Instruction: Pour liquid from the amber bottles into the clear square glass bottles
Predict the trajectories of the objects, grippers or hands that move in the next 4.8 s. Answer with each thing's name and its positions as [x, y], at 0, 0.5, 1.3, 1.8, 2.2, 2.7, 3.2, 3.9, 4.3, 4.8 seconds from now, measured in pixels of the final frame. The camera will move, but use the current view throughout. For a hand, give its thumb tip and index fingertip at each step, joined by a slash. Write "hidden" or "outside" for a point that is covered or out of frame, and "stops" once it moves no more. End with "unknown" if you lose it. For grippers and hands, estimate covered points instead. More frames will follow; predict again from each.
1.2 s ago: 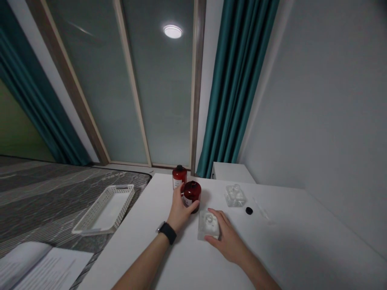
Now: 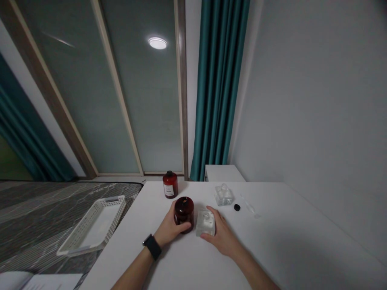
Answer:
clear square glass bottle: [206, 222] [206, 222] [211, 217] [216, 217] [215, 219] [213, 221] [214, 220] [216, 219] stops
uncapped amber bottle: [184, 213] [187, 216] [187, 215] [191, 217] stops
left hand: [192, 223]/[186, 201] [194, 227]/[190, 203] [193, 228]/[189, 203] [197, 232]/[194, 206] [195, 235]/[192, 206] stops
right hand: [205, 235]/[207, 207] [202, 234]/[209, 203] [207, 227]/[213, 204] [209, 225]/[223, 198] [210, 227]/[220, 200] [211, 231]/[218, 200] [211, 231]/[215, 199] [211, 231]/[216, 207] stops

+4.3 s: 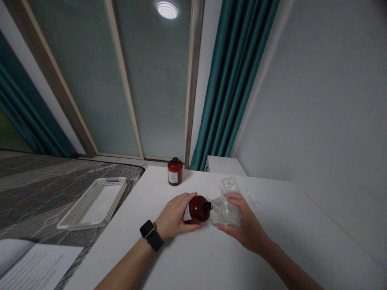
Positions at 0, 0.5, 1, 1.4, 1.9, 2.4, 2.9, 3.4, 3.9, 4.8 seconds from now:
right hand: [220, 223]/[226, 202] [221, 223]/[225, 202] [224, 221]/[227, 202] [223, 221]/[226, 201] [224, 221]/[224, 200] [223, 220]/[223, 199] [223, 219]/[223, 198] [223, 219]/[222, 197] [223, 219]/[222, 197] [222, 217]/[220, 195]

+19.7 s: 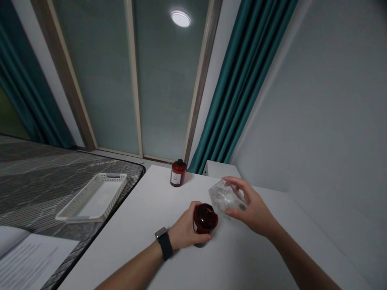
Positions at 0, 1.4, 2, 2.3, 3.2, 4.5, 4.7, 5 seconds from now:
clear square glass bottle: [224, 197] [222, 199] [215, 183] [213, 184] [210, 190] stops
left hand: [208, 239]/[205, 208] [208, 230]/[207, 202] [209, 176]/[208, 170] [211, 180]/[209, 173] [206, 194]/[202, 177] [207, 200]/[204, 179] stops
right hand: [223, 208]/[226, 181] [220, 203]/[225, 194] [209, 191]/[219, 171] [211, 192]/[217, 172] [216, 196]/[218, 187] [217, 201]/[220, 186] stops

